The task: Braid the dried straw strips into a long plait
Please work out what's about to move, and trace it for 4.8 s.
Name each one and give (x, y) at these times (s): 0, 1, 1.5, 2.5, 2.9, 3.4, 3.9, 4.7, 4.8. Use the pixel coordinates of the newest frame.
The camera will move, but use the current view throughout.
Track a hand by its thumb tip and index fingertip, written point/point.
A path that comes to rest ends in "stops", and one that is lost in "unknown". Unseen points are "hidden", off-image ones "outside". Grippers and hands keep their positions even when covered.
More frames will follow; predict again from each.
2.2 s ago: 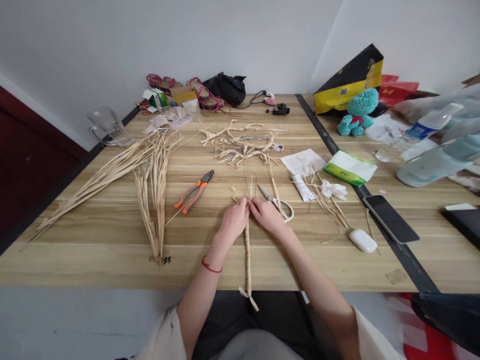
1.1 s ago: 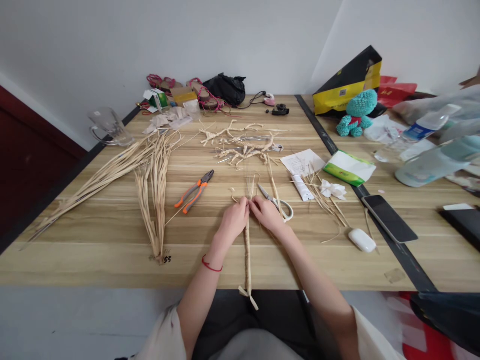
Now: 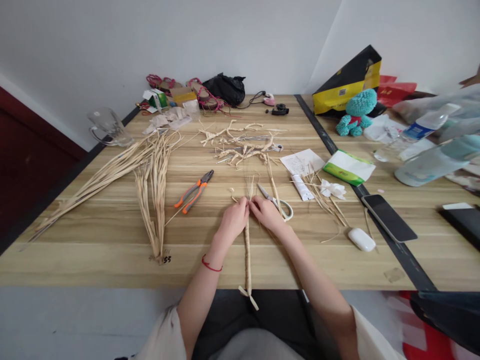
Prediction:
flat dried straw strip: (251, 193) (251, 193) (250, 193) (251, 193) (251, 192) (251, 193) (250, 194) (246, 212) (247, 212)

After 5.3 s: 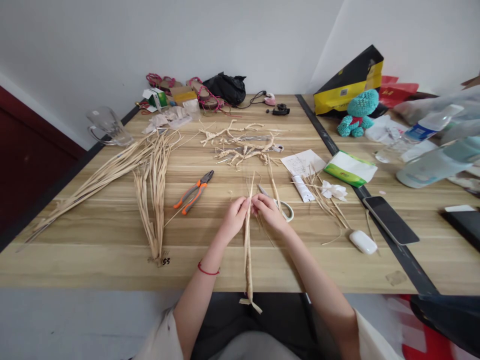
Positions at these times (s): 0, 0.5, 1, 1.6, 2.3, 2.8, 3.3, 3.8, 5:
flat dried straw strip: (247, 218) (259, 224) (262, 226) (261, 215) (262, 209) (255, 207) (250, 208) (248, 209) (255, 202)
left hand: (251, 200)/(251, 211) (256, 207)/(253, 214) (263, 210)/(257, 217) (264, 213)/(259, 216) (264, 216)/(260, 218) (256, 205)/(253, 212) (253, 202)/(250, 210) (252, 202)/(248, 210) (253, 210)/(253, 212)
right hand: (253, 200)/(253, 209) (253, 199)/(256, 207) (256, 197)/(263, 208) (263, 193)/(264, 203) (265, 191)/(263, 197) (254, 200)/(255, 208) (253, 201)/(257, 211) (252, 202)/(256, 213) (259, 195)/(262, 205)

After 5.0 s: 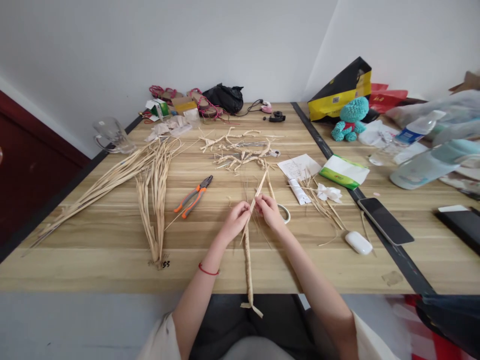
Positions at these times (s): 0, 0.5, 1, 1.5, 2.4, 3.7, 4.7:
flat dried straw strip: (253, 205) (253, 208) (256, 219) (254, 200) (257, 197) (249, 202) (249, 201)
right hand: (256, 198)/(259, 208) (255, 199)/(258, 208) (250, 206)/(254, 214) (257, 199)/(258, 206) (255, 200)/(256, 206) (249, 205)/(250, 210) (249, 206)/(251, 212)

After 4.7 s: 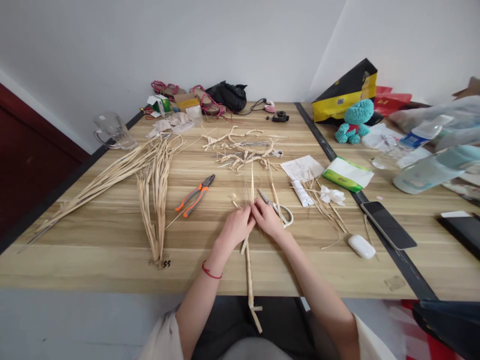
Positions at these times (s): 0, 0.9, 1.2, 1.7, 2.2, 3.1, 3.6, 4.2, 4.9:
flat dried straw strip: (252, 202) (257, 201) (262, 198) (261, 205) (255, 200) (271, 185) (273, 173) (288, 184) (292, 210)
left hand: (253, 217)/(254, 215) (254, 210)/(253, 213) (258, 212)/(256, 215) (262, 218)/(259, 217) (257, 209)/(253, 213) (262, 222)/(259, 220) (259, 216)/(255, 212) (255, 208)/(251, 212) (249, 206)/(245, 212)
right hand: (252, 206)/(254, 213) (257, 200)/(254, 205) (263, 196)/(258, 200) (263, 196)/(259, 201) (254, 205)/(259, 209) (266, 194)/(265, 199) (260, 199)/(261, 201) unknown

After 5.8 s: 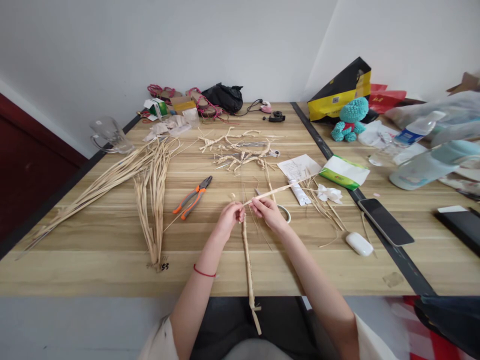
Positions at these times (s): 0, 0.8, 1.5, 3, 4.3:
flat dried straw strip: (279, 189) (281, 188) (282, 182) (285, 205) (287, 210)
right hand: (253, 200)/(251, 208) (248, 205)/(249, 213) (253, 199)/(254, 210) (249, 208)/(252, 220) (248, 209)/(252, 219)

